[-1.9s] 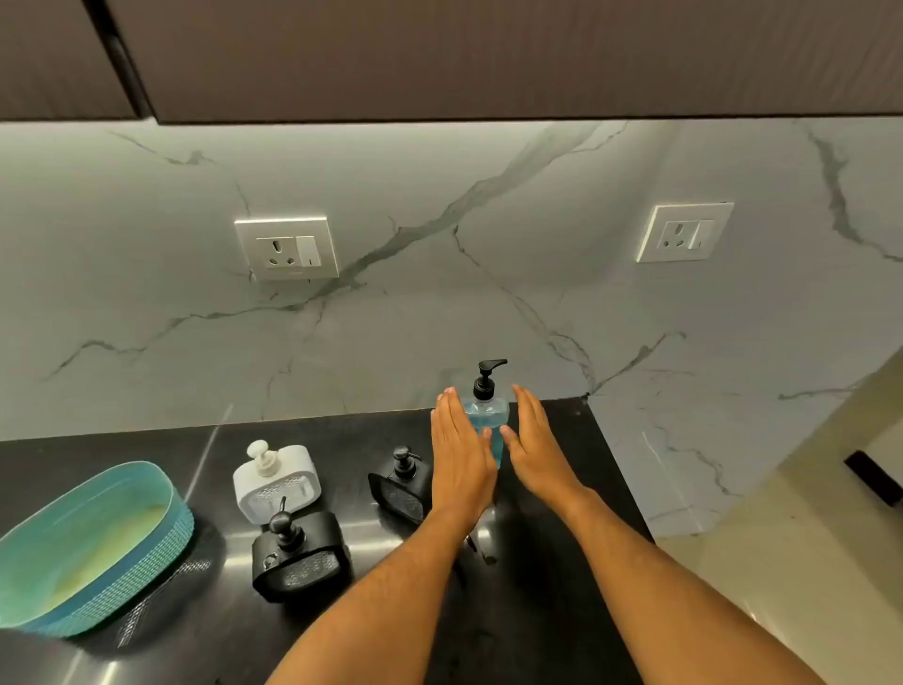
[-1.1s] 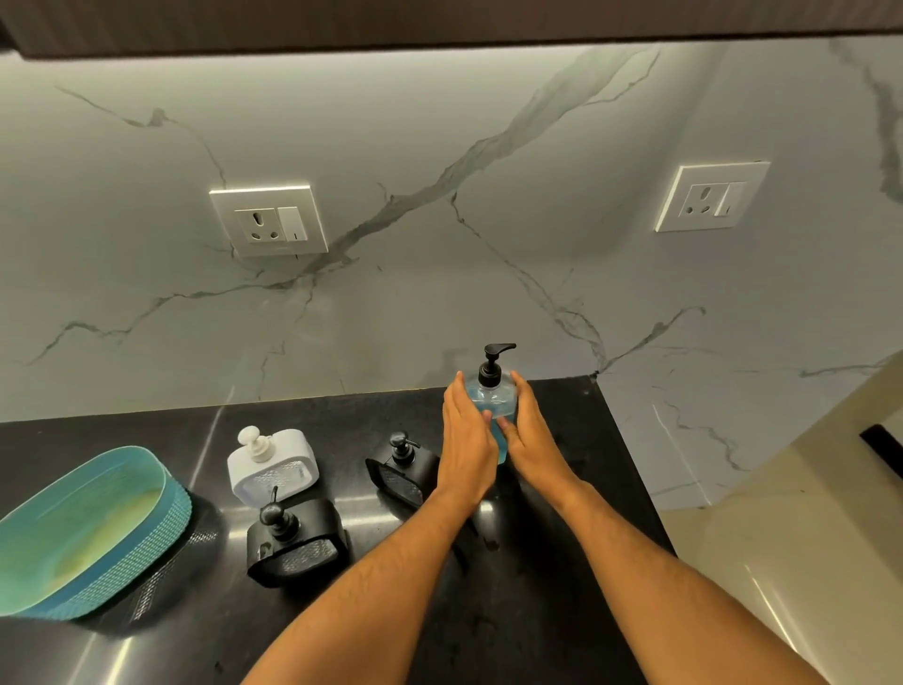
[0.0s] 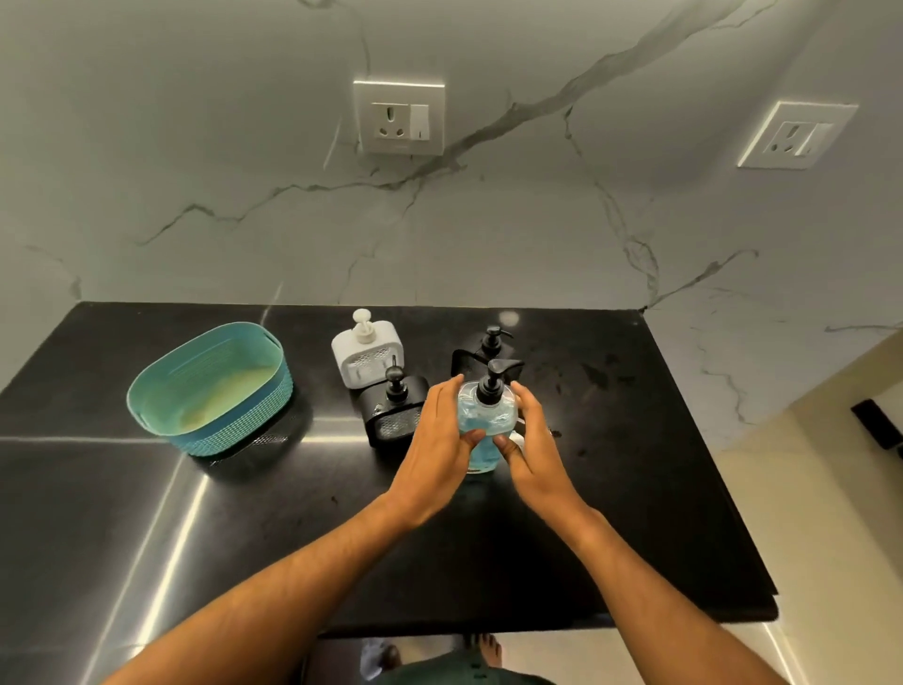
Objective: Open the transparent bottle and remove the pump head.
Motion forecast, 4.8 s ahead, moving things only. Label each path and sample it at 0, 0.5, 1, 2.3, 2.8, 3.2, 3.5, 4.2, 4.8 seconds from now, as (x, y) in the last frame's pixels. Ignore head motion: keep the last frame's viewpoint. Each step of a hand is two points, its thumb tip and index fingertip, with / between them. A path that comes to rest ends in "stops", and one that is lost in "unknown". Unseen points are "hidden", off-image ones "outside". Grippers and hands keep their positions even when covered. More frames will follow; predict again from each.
transparent bottle of blue liquid: (485, 425) (466, 425) (459, 423) (457, 426) (458, 424) (456, 425) (459, 426) (467, 425) (467, 425)
black pump head with long white tube: (492, 383) (475, 386) (472, 381) (472, 380) (472, 380) (471, 376) (474, 379) (488, 353) (508, 311)
right hand: (495, 437)/(508, 385) (469, 449)/(491, 383) (451, 410)/(481, 388) (455, 400)/(470, 357) (458, 409)/(470, 336) (458, 402)/(469, 372) (464, 406)/(464, 368) (473, 377)/(478, 348) (492, 332)/(501, 299)

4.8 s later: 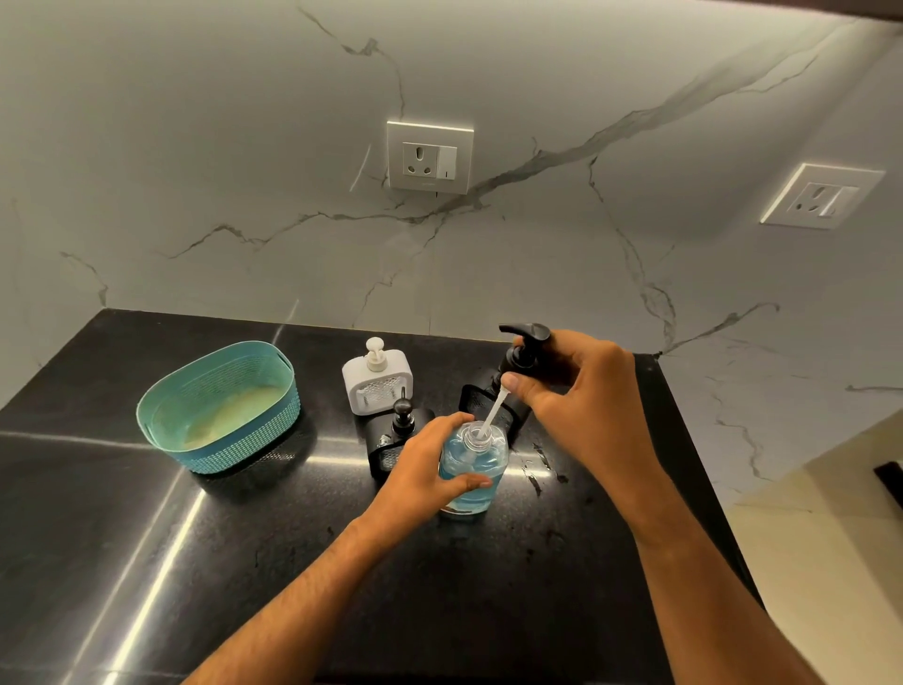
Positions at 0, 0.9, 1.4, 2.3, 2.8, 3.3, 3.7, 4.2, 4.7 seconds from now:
transparent bottle of blue liquid: (473, 466) (473, 467) (517, 461) (590, 411) (591, 400) stops
black pump head with long white tube: (522, 357) (550, 345) (658, 339) (760, 430) (660, 493) (642, 503) (638, 503) (634, 505) (627, 504)
left hand: (491, 479)/(476, 417) (493, 485)/(474, 420) (539, 483)/(526, 420) (613, 419)/(598, 373) (613, 407)/(598, 361) (613, 409)/(597, 362) (615, 409)/(594, 355) (595, 415)/(569, 350) (525, 438)/(498, 372)
right hand: (505, 378)/(516, 344) (529, 361)/(545, 330) (633, 349)/(656, 319) (745, 431)/(769, 423) (640, 500)/(666, 487) (620, 508)/(648, 492) (618, 507)/(647, 491) (616, 510)/(647, 494) (605, 510)/(653, 490)

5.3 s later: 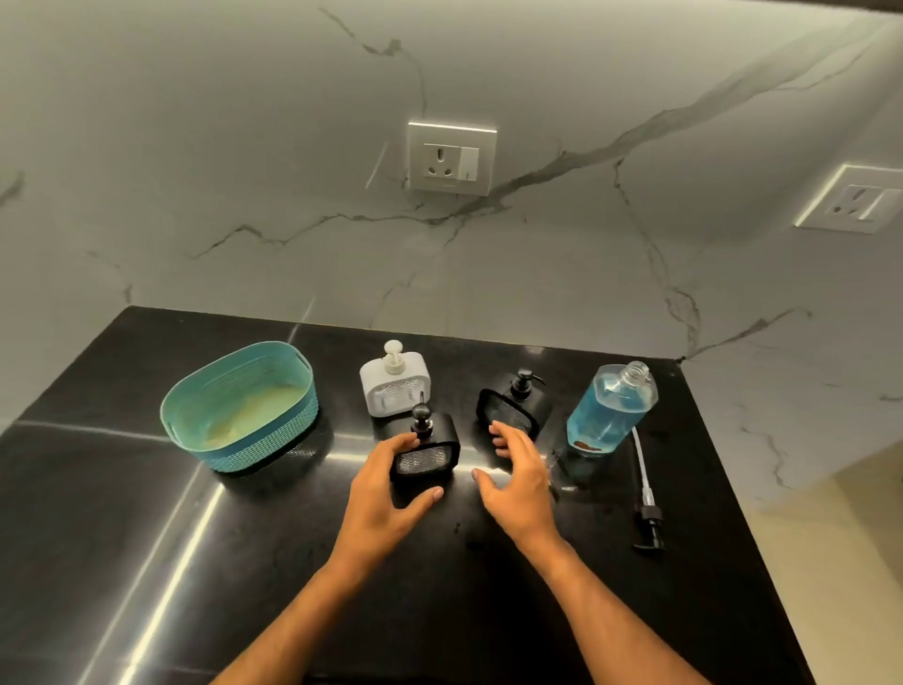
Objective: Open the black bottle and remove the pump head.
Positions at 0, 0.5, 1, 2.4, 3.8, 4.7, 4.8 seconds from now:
black dispenser bottle: (423, 449) (422, 442) (433, 459) (443, 473) (460, 475) stops
black pump head with short tube: (422, 419) (424, 419) (435, 438) (469, 452) (500, 438) (528, 461) (532, 464)
left hand: (442, 494)/(417, 441) (421, 475)/(388, 421) (440, 481)/(421, 443) (465, 495)/(453, 454) (478, 498)/(449, 459) (469, 492)/(440, 460) (466, 491)/(439, 458)
right hand: (475, 475)/(493, 426) (437, 454)/(447, 409) (452, 474)/(456, 431) (457, 477)/(462, 406) (485, 453)/(494, 399) (517, 474)/(515, 446) (523, 478)/(524, 453)

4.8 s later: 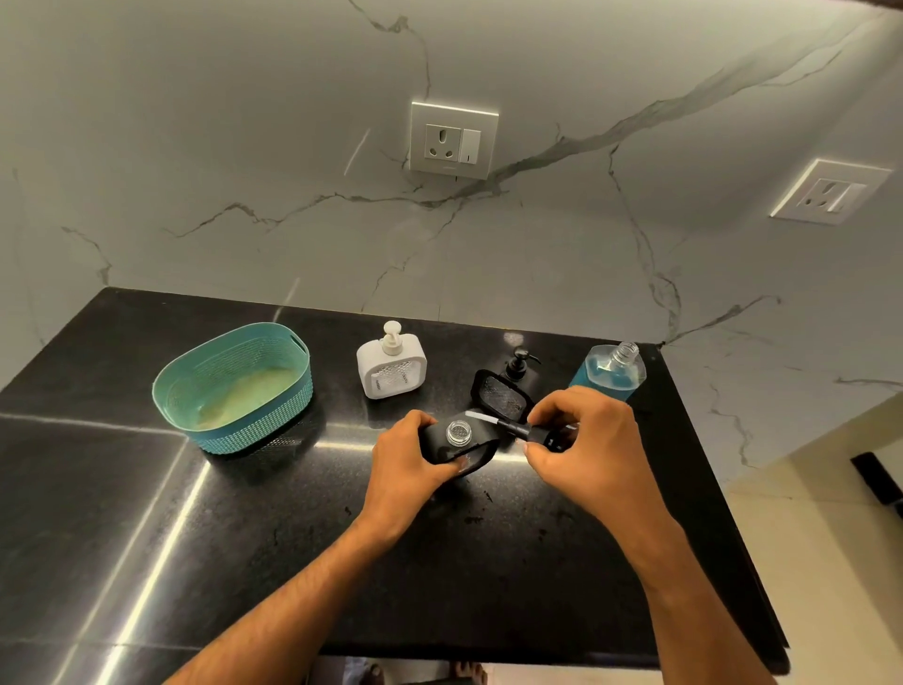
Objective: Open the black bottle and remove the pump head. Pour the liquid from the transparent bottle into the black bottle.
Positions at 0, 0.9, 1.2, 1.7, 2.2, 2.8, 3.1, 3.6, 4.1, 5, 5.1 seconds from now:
transparent bottle of blue liquid: (610, 376) (610, 376) (610, 376) (610, 376) (610, 376) (623, 380) (632, 386) (653, 392) (632, 393) (522, 409) (522, 410)
black dispenser bottle: (459, 443) (454, 450) (452, 451) (440, 449) (437, 455) (438, 455) (452, 446) (475, 433) (467, 419) stops
black pump head with short tube: (536, 434) (526, 501) (524, 501) (519, 520) stops
left hand: (468, 464)/(442, 433) (459, 470)/(436, 437) (465, 466)/(433, 441) (467, 473)/(421, 455) (466, 485)/(423, 463) (460, 480)/(424, 452) (471, 470)/(441, 447) (508, 452)/(474, 431) (496, 437)/(466, 419) (486, 449)/(454, 411) (487, 451)/(456, 414)
right hand: (528, 446)/(529, 423) (511, 528)/(527, 515) (509, 524)/(527, 510) (522, 490)/(544, 480) (601, 422)/(657, 393) (580, 411)/(607, 375) (580, 409)/(612, 379) (588, 414)/(624, 388) (568, 422)/(607, 387) (534, 432)/(570, 393) (537, 433)/(573, 395)

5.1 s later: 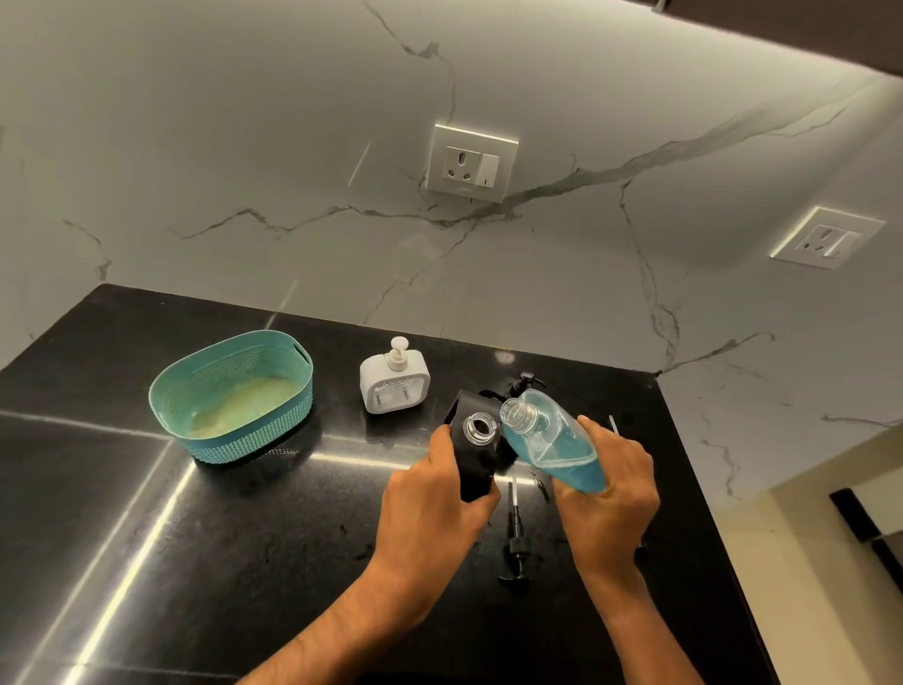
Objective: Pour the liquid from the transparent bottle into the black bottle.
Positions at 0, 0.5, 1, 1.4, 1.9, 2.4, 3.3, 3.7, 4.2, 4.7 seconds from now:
transparent bottle of blue liquid: (556, 442) (557, 444) (567, 444) (567, 439) (567, 436) stops
left hand: (498, 476)/(468, 437) (507, 475)/(471, 431) (506, 474)/(465, 422) stops
right hand: (545, 459)/(583, 423) (547, 464)/(585, 418) (551, 460)/(586, 411) (552, 456)/(582, 406) (553, 455)/(583, 403) stops

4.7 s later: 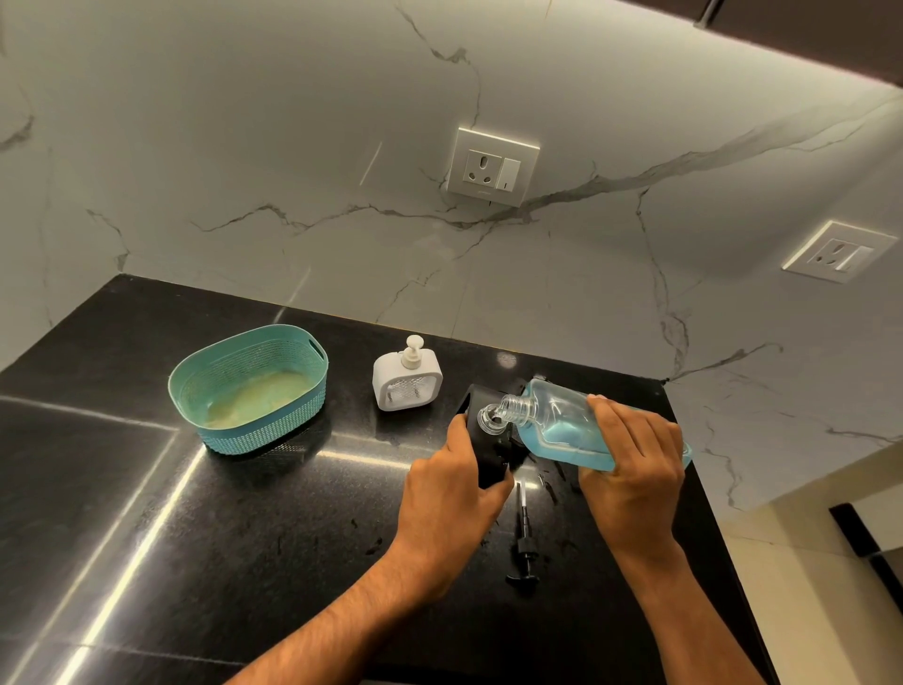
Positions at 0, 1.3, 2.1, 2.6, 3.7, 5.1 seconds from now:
transparent bottle of blue liquid: (587, 431) (588, 427) (586, 426) (585, 426) (586, 424) (566, 422)

